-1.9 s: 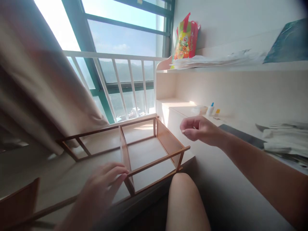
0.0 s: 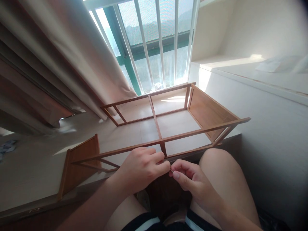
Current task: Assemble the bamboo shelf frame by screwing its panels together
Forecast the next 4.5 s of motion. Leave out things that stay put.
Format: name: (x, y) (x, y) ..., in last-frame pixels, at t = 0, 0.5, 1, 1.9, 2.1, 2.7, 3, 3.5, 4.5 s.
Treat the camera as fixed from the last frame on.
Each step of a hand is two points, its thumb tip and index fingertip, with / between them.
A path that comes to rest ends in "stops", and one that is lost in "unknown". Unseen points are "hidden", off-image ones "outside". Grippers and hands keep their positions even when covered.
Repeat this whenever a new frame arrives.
small metal screw: (171, 171) (169, 153) (166, 144) (166, 142) (166, 141) (166, 140) stops
left hand: (165, 168)/(162, 170) (155, 134)/(163, 131) (161, 133)/(166, 132) (160, 132)/(166, 128) (159, 132)/(165, 128) (161, 134)/(165, 136) (161, 136)/(165, 135) stops
right hand: (173, 172)/(172, 177) (172, 154)/(170, 157) (169, 146)/(167, 148) (166, 146)/(165, 147) (167, 144)/(165, 142) (167, 144)/(168, 133) (166, 145)/(167, 133) (166, 144)/(168, 132) (166, 140)/(168, 134)

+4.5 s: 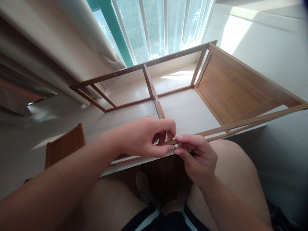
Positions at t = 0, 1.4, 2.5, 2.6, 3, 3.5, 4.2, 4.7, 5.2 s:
silver hex key: hidden (208, 172) (183, 164) (183, 164) (184, 164) (182, 162) (182, 160) stops
right hand: (175, 149)/(178, 140) (204, 173)/(201, 171) (195, 179)/(189, 178) (195, 179)/(188, 178) (194, 180)/(187, 180) (186, 179)/(191, 177) (190, 169)/(190, 178) (188, 177)/(187, 179) (187, 175)/(179, 183)

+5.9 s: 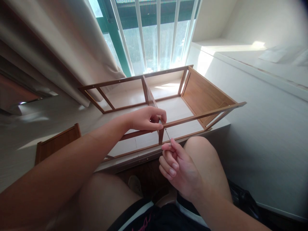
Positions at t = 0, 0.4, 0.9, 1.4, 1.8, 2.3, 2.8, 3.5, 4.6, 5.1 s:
right hand: (171, 140)/(163, 148) (165, 152)/(168, 153) (170, 145)/(179, 155) (173, 140)/(174, 152) (172, 141)/(169, 150) (172, 145)/(171, 150) (172, 139)/(166, 150) (168, 149)/(170, 150) (169, 145)/(177, 154) (170, 139)/(170, 153)

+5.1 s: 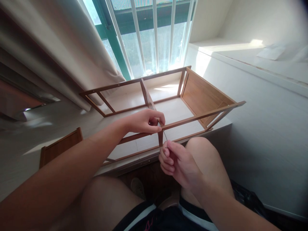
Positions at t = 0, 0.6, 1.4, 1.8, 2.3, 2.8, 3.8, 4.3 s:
right hand: (168, 142)/(169, 156) (163, 150)/(171, 154) (170, 143)/(168, 152) (167, 148)/(172, 156) (165, 144)/(167, 157) (167, 140)/(164, 151) (170, 140)/(170, 150) (169, 142)/(171, 148)

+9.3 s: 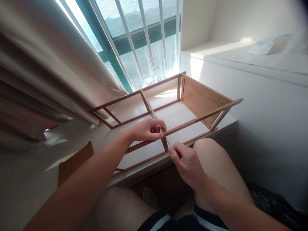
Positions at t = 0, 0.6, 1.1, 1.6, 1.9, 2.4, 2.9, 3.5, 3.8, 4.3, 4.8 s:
silver hex key: (168, 142) (167, 143) (168, 144) (169, 145) (168, 145) (168, 145) (167, 146) (168, 145) (169, 145) (167, 143) (181, 168)
right hand: (170, 150)/(175, 159) (169, 147)/(168, 158) (170, 147)/(170, 157) (167, 153)/(175, 155) (167, 151)/(175, 155) (170, 150)/(175, 153) (170, 149)/(175, 153) (170, 149)/(175, 154) (170, 149)/(174, 153) (168, 155)/(166, 159) (183, 174)/(181, 178)

